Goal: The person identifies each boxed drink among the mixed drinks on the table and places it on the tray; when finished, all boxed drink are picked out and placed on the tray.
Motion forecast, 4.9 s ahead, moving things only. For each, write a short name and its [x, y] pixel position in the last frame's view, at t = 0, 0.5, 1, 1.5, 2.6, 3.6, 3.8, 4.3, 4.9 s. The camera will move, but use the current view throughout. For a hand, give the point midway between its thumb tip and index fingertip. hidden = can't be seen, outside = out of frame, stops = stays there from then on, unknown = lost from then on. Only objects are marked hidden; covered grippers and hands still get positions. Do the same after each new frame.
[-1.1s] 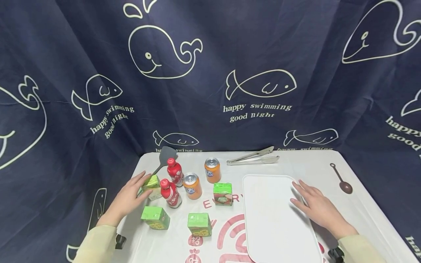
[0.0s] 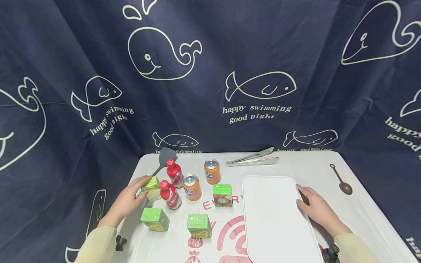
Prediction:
pale yellow-green drink carton: [152, 188] [152, 188] [152, 188] [152, 188] [152, 188] [147, 186] [147, 184] [145, 179] [147, 170]
left hand: [153, 184] [153, 185] [152, 185] [152, 185] [151, 185] [144, 182] [144, 180] [142, 174] [144, 165]

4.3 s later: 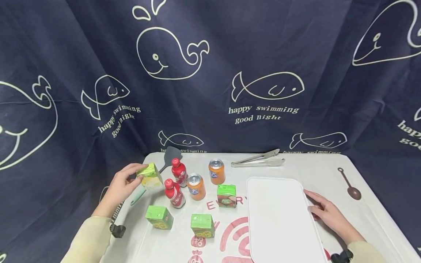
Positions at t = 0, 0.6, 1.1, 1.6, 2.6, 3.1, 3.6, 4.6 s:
pale yellow-green drink carton: [150, 177] [152, 168] [158, 161] [169, 160] [200, 160] [217, 164] [235, 168] [262, 176]
left hand: [147, 172] [149, 164] [155, 158] [167, 155] [201, 156] [218, 159] [238, 163] [266, 171]

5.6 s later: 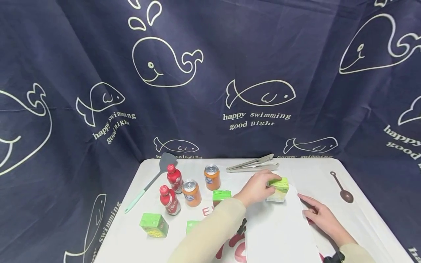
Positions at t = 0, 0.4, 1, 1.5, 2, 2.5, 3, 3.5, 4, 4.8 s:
left hand: [282, 184] [285, 188] [287, 187] [287, 189] [278, 184] [259, 180] [239, 179] [212, 178] [186, 179] [158, 200]

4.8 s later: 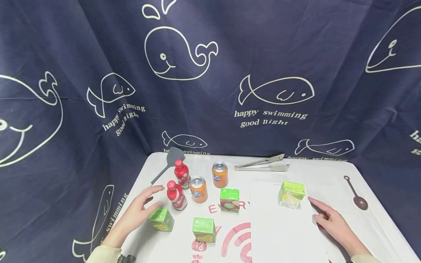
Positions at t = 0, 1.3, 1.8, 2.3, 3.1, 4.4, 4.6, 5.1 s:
green drink carton with yellow print: [161, 220] [162, 220] [162, 220] [162, 220] [163, 216] [181, 198] [188, 195] [205, 189]
left hand: [166, 196] [160, 215] [160, 216] [160, 216] [160, 212] [177, 192] [185, 190] [202, 183]

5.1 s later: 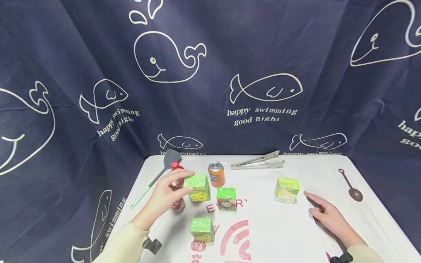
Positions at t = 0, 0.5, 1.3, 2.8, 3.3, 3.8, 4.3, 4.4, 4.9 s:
green drink carton with yellow print: [197, 188] [213, 178] [240, 173] [261, 188] stops
left hand: [197, 183] [214, 173] [244, 168] [267, 183] [267, 183] [265, 184] [264, 184] [263, 184] [248, 188]

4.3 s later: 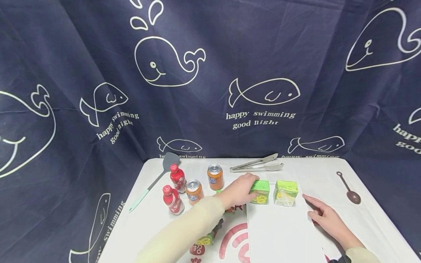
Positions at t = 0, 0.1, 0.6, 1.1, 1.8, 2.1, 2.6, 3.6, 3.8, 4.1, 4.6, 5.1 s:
green and brown drink carton: [230, 210] [230, 210] [230, 210] [230, 210] [225, 199] [227, 200] [227, 200] [229, 200] [233, 200] [242, 200] [261, 205] [276, 210]
left hand: [263, 186] [261, 187] [247, 190] [229, 195] [228, 200] [228, 200] [228, 199] [231, 197] [235, 196] [244, 195] [265, 199] [281, 204]

